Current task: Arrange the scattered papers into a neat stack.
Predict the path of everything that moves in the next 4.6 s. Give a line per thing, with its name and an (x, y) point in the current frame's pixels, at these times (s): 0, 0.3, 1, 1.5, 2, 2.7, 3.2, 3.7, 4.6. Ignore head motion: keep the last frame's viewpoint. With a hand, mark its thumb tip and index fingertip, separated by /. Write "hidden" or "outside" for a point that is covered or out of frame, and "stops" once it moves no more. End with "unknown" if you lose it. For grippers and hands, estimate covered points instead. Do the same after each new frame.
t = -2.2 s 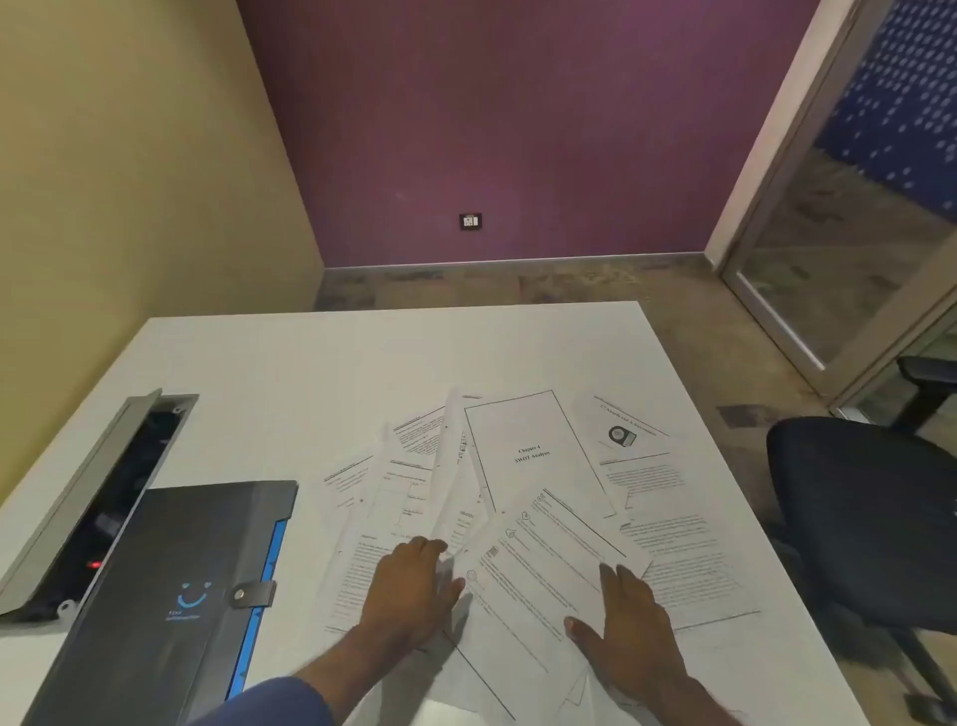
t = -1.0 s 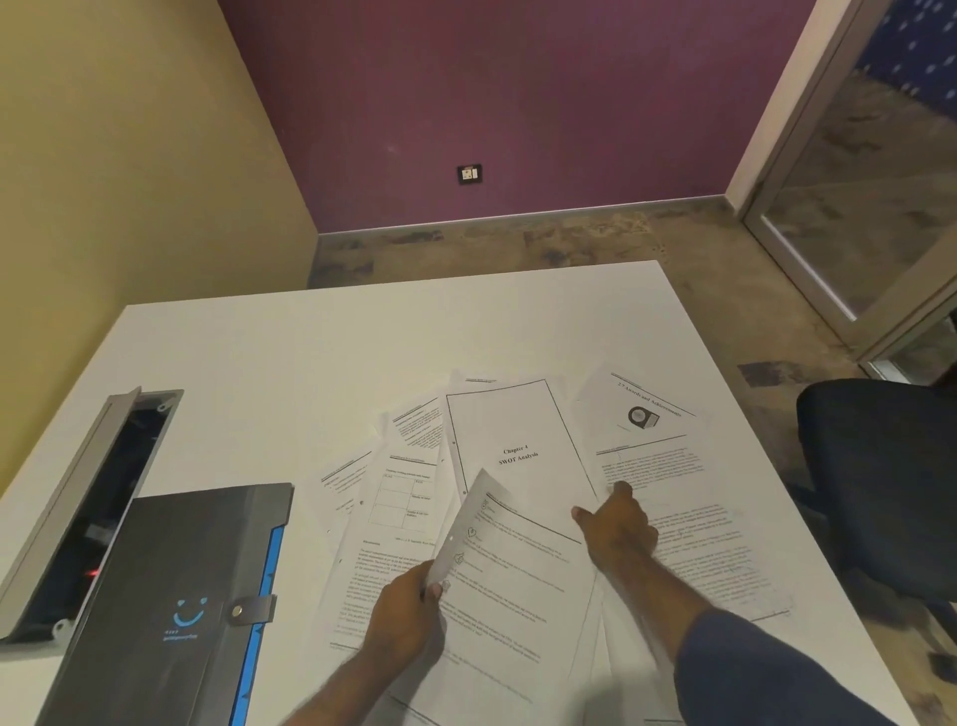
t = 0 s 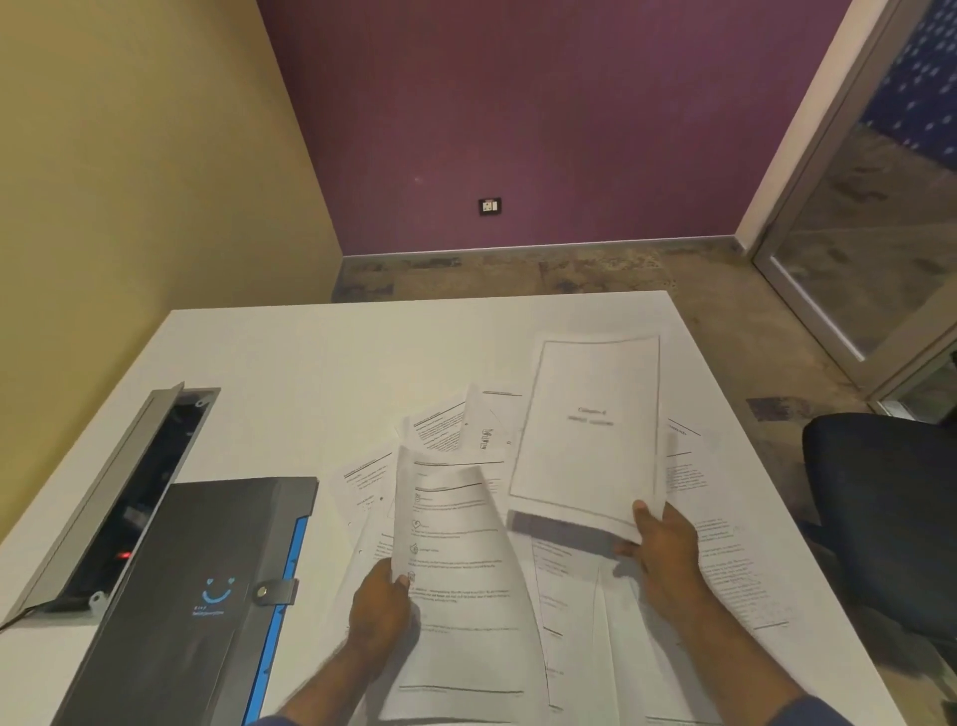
Chapter 4 title sheet (top of paper stack): (591, 425) (567, 458) (518, 509) (508, 440) (506, 555) (491, 542) (440, 540) (410, 576) (366, 568)
sheet with spaced text lines: (461, 591) (453, 585) (490, 687) (506, 629) hidden hidden hidden hidden hidden
sheet with dense paragraphs: (725, 554) (725, 554) (725, 554) (725, 554) (725, 554) (725, 554) (725, 554) (674, 536) (551, 538)
left hand: (402, 575)/(409, 568) (397, 574)/(413, 568) (435, 591)/(458, 574) (450, 521)/(447, 498) (458, 532)/(457, 497) (437, 524)/(440, 517) (391, 508)/(390, 507) (361, 547)/(361, 552) (314, 543)/(309, 541)
right hand: (635, 504)/(629, 496) (605, 553)/(595, 549) (552, 572)/(560, 538) (546, 515)/(551, 481) (550, 526)/(561, 492) (563, 582)/(553, 564) (588, 548)/(596, 538) (634, 570)/(626, 567) (577, 545)/(591, 536)

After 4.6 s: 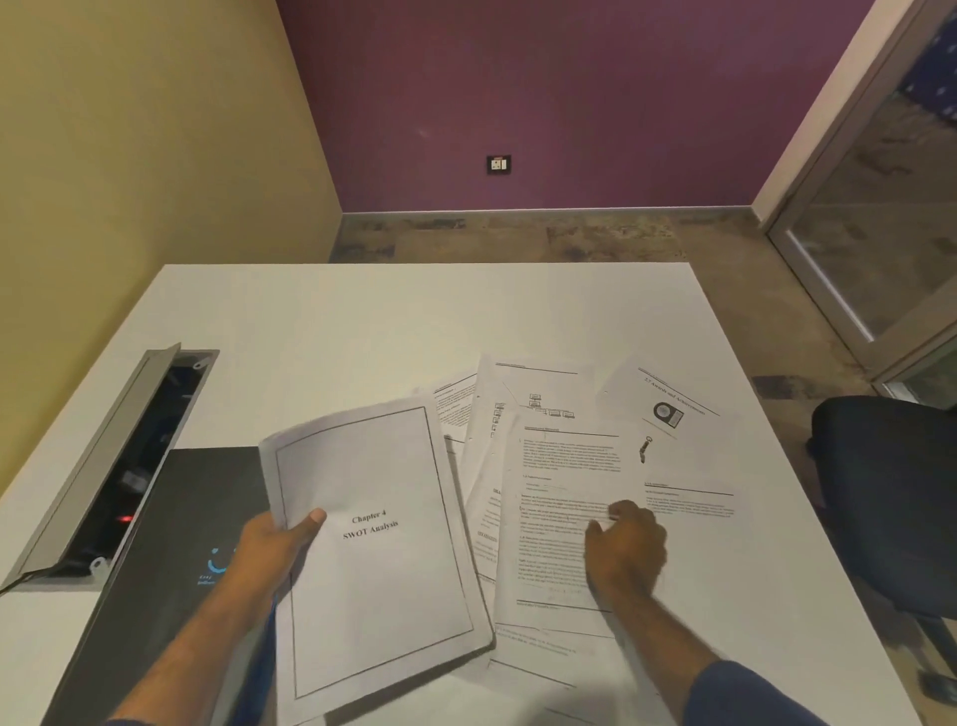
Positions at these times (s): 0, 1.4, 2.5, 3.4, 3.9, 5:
Chapter 4 title sheet (top of paper stack): (377, 542) (529, 556) (529, 546) (529, 556) (521, 534) (536, 520)
sheet with organization chart: (535, 389) (535, 389) (524, 384) (494, 338) (531, 340) hidden
left hand: (323, 516)/(317, 513) (493, 516)/(449, 471) (486, 507)/(475, 491) (487, 508)/(484, 482) (478, 494)/(490, 494) (492, 490)/(495, 461)
right hand: (592, 525)/(606, 516) (588, 559)/(611, 525) (579, 533)/(585, 518) (594, 530)/(583, 507) (602, 504)/(613, 490) (602, 500)/(609, 455)

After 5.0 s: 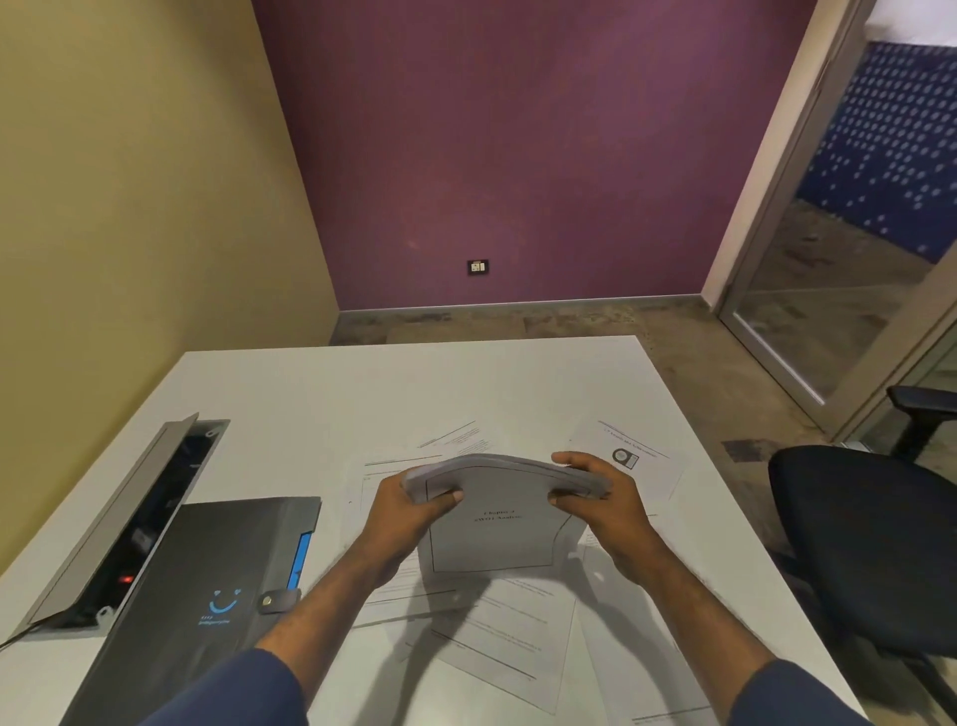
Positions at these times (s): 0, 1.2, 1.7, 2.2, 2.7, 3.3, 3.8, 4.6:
Chapter 4 title sheet (top of paper stack): (498, 516) (478, 483) (476, 531) (484, 524) (479, 533) (470, 510) (468, 526) (527, 523)
sheet with table and text: (374, 479) (374, 479) (374, 479) (374, 479) (374, 479) (374, 479) (374, 479) (396, 502)
left hand: (462, 493)/(463, 467) (402, 474)/(414, 471) (402, 491)/(404, 498) (421, 541)/(420, 536) (407, 513)/(389, 501) (441, 536)/(453, 539) (422, 546)/(425, 548) (403, 573)/(355, 556)
right hand: (550, 499)/(553, 462) (546, 525)/(546, 511) (559, 531)/(552, 501) (537, 563)/(546, 538) (545, 538)/(539, 530) (523, 550)/(521, 533) (546, 516)/(531, 515) (579, 557)/(570, 538)

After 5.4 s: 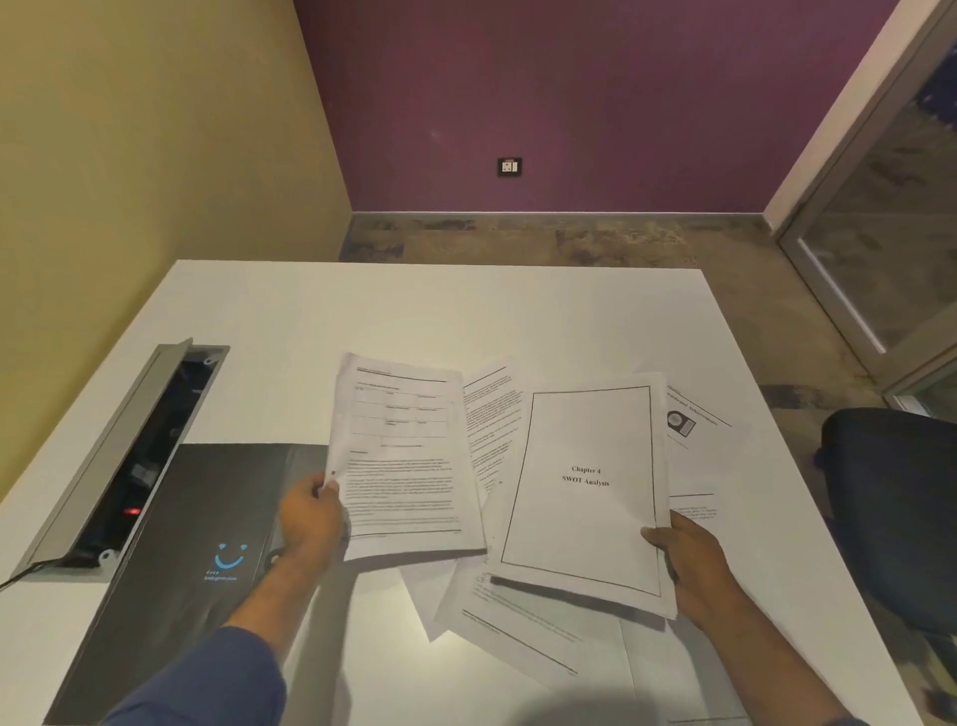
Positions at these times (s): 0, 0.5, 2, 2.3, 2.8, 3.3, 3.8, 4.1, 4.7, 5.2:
Chapter 4 title sheet (top of paper stack): (586, 486) (616, 485) (587, 468) (592, 471) (589, 472) (535, 484) (528, 491) (516, 473) (510, 543) (513, 543)
sheet with table and text: (404, 461) (509, 561) (482, 451) (489, 428) (503, 421) (434, 490) hidden hidden hidden hidden
sheet with text paragraphs: (490, 419) (490, 419) (490, 419) (490, 419) (467, 375) (401, 429) hidden hidden hidden hidden
left hand: (326, 487)/(339, 485) (459, 532)/(455, 526) (452, 487)/(450, 476) (484, 474)/(444, 459) (464, 469)/(470, 461) (419, 534)/(442, 508) (421, 528)/(448, 524) (449, 488)/(445, 464) (454, 511)/(453, 460) (463, 513)/(464, 490)
right hand: (642, 542)/(638, 513) (667, 543)/(664, 513) (643, 525)/(635, 497) (648, 525)/(639, 498) (648, 527)/(637, 501) (598, 534)/(585, 511) (584, 544)/(571, 511) (566, 515)/(566, 474) (564, 515)/(573, 475) (564, 525)/(575, 489)

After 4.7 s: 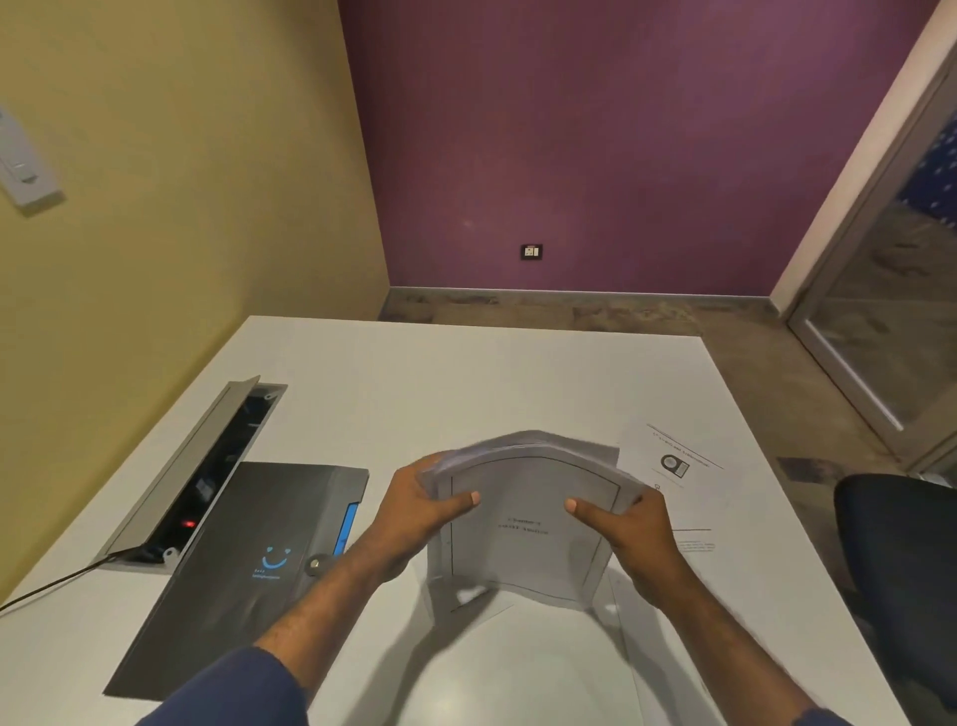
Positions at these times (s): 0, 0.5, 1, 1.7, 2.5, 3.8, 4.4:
Chapter 4 title sheet (top of paper stack): (523, 524) (526, 530) (516, 452) (538, 478) (509, 507) (532, 521) (496, 513)
left hand: (479, 493)/(480, 454) (486, 502)/(487, 483) (445, 430)/(428, 427) (400, 442)/(408, 444) (451, 521)/(441, 493) (461, 520)/(396, 516) (461, 535)/(458, 523)
right hand: (568, 505)/(576, 474) (569, 518)/(578, 487) (584, 542)/(600, 502) (621, 515)/(621, 483) (579, 553)/(584, 528) (595, 572)/(595, 550) (568, 575)/(568, 557)

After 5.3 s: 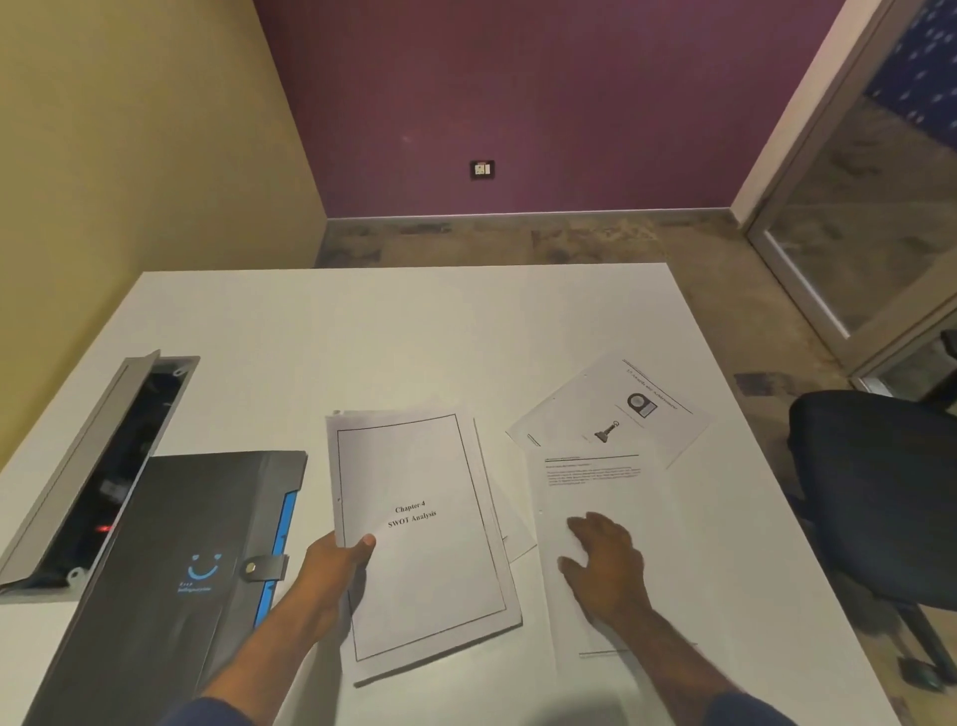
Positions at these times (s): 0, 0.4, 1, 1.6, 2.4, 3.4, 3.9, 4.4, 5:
Chapter 4 title sheet (top of paper stack): (419, 531) (426, 536) (432, 515) (429, 515) (431, 499) (462, 478) (453, 469) (437, 503) (436, 522)
sheet with header and short lines: (511, 531) (511, 531) (511, 531) (511, 531) (511, 531) (511, 531) (511, 531) (453, 473) (386, 405)
mostly blank sheet with one paragraph: (621, 546) (607, 533) (601, 435) (601, 431) (563, 459) hidden hidden hidden hidden
sheet with two pictures: (616, 419) (616, 419) (616, 419) (650, 376) (536, 321) hidden hidden hidden hidden
left hand: (371, 538)/(358, 533) (380, 539)/(372, 536) (385, 513)/(371, 511) (382, 513)/(366, 510) (378, 509)/(390, 498) (417, 490)/(411, 468) (407, 488)/(404, 482) (376, 501)/(369, 516) (388, 512)/(347, 492)
right hand: (564, 557)/(574, 517) (617, 549)/(681, 549) (643, 453)/(647, 459) (633, 457)/(673, 435) (550, 440)/(537, 415) (524, 479)/(513, 462) (508, 469)/(501, 461) (473, 464)/(469, 459) (483, 494)/(494, 440)

